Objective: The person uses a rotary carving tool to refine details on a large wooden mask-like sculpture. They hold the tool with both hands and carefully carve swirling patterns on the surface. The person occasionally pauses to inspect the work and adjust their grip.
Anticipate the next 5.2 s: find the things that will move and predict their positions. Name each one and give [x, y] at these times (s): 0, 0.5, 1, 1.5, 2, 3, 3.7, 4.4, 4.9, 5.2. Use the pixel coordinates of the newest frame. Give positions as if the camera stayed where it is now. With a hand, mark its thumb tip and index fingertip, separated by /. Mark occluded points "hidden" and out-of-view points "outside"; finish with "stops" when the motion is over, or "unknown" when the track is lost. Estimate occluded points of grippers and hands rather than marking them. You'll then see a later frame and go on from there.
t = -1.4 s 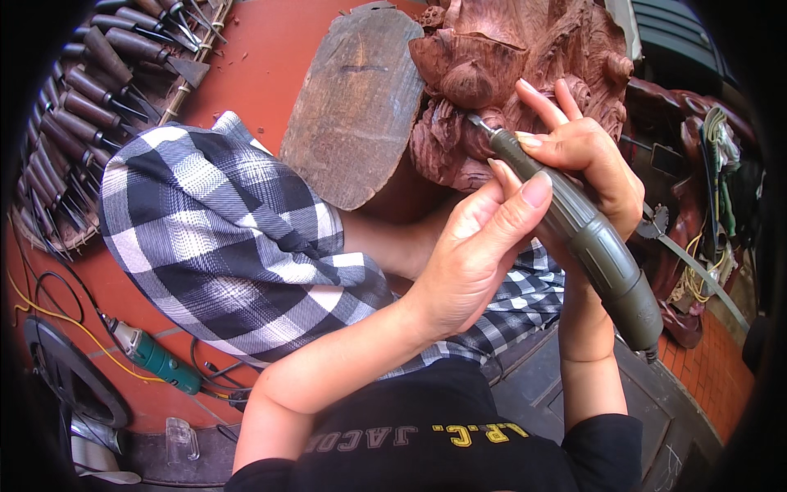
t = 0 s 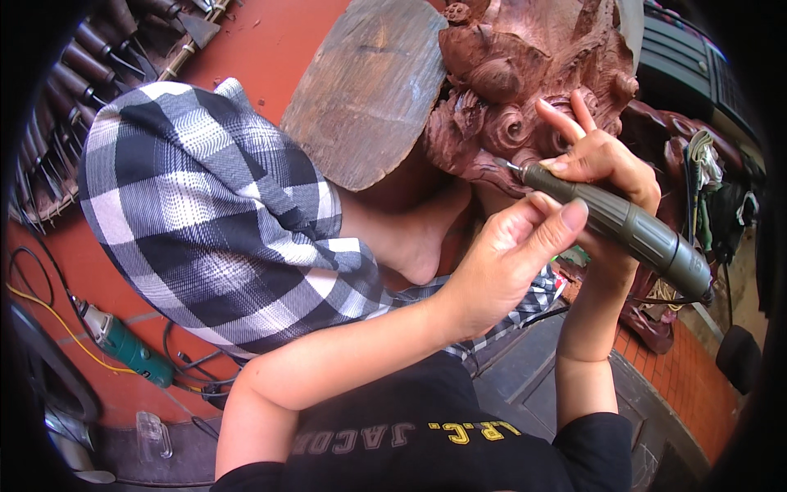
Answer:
dark green rotary carving tool: [619, 223] [627, 290] [631, 296] [667, 309] [645, 264] [633, 249] [639, 266] [609, 269] [610, 267] [592, 267]
left hand: [563, 204]/[586, 202] [592, 293]/[583, 280] [436, 217]/[456, 152] [657, 292]/[647, 250] [629, 216]/[627, 211] [595, 182]/[608, 178] [625, 182]/[614, 195] [584, 162]/[592, 189] [591, 170]/[589, 183] [575, 165]/[573, 173]
right hand: [531, 191]/[556, 166] [574, 238]/[609, 237] [595, 252]/[623, 249] [646, 255]/[659, 243] [580, 188]/[604, 179] [557, 165]/[585, 158] [585, 162]/[605, 170] [564, 153]/[588, 152] [563, 154]/[589, 154] [552, 153]/[577, 152]

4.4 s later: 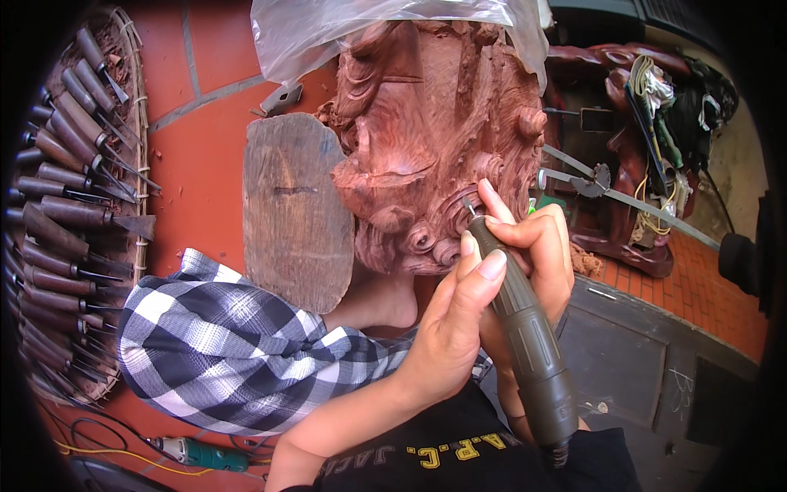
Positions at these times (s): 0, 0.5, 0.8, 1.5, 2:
dark green rotary carving tool: [525, 330] [525, 328] [511, 329] [509, 331] [498, 327]
left hand: [484, 254]/[512, 241] [490, 263]/[507, 237] [475, 260]/[491, 231] [473, 263]/[490, 225] [473, 259]/[496, 216]

